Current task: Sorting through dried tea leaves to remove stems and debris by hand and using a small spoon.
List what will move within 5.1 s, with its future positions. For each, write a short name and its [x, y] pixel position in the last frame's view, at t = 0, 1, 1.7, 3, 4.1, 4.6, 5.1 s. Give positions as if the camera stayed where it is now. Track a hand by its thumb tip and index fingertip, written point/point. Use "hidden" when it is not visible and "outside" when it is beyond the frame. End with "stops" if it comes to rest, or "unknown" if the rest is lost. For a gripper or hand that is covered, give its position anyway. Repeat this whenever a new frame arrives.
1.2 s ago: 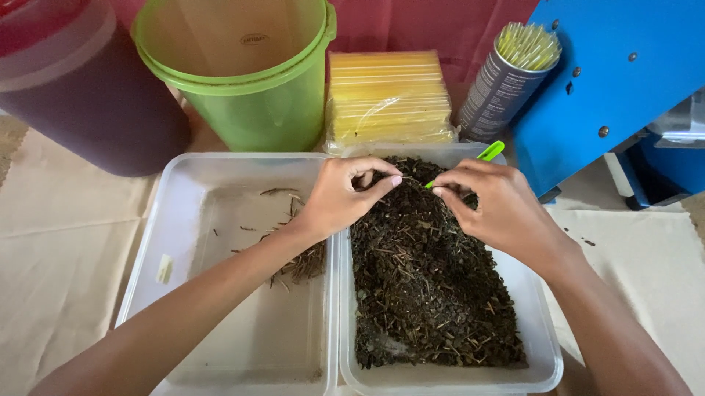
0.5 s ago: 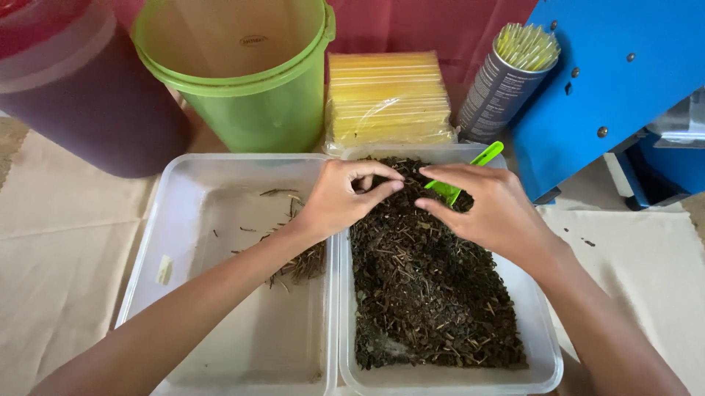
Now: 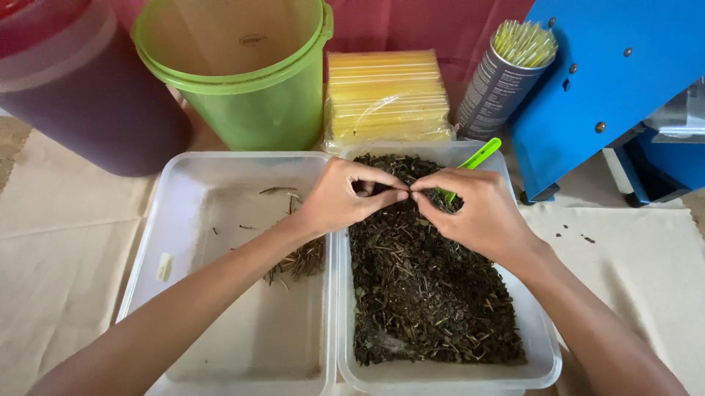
thin brown tea stem: [410, 191] [298, 233] hidden hidden hidden hidden hidden
left hand: [408, 194]/[411, 188] [299, 237]/[303, 223] [356, 236]/[358, 234] [399, 169]/[396, 189] [397, 164]/[393, 183] [395, 163]/[394, 182] [391, 159]/[390, 180]
right hand: [415, 197]/[408, 187] [307, 236]/[298, 231] [379, 266]/[376, 238] [395, 202]/[396, 203] [496, 227]/[495, 221] [428, 210]/[428, 200] [441, 188]/[415, 179]

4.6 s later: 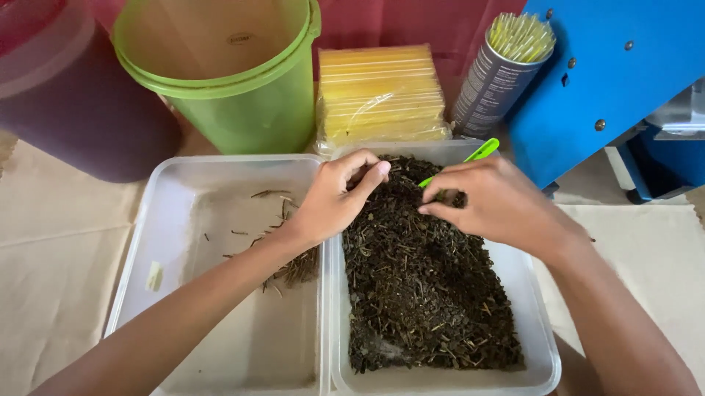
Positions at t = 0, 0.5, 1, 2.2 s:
right hand: [422, 213]/[422, 202] [434, 190]/[408, 181] [399, 206]/[399, 204] [425, 234]/[405, 232]

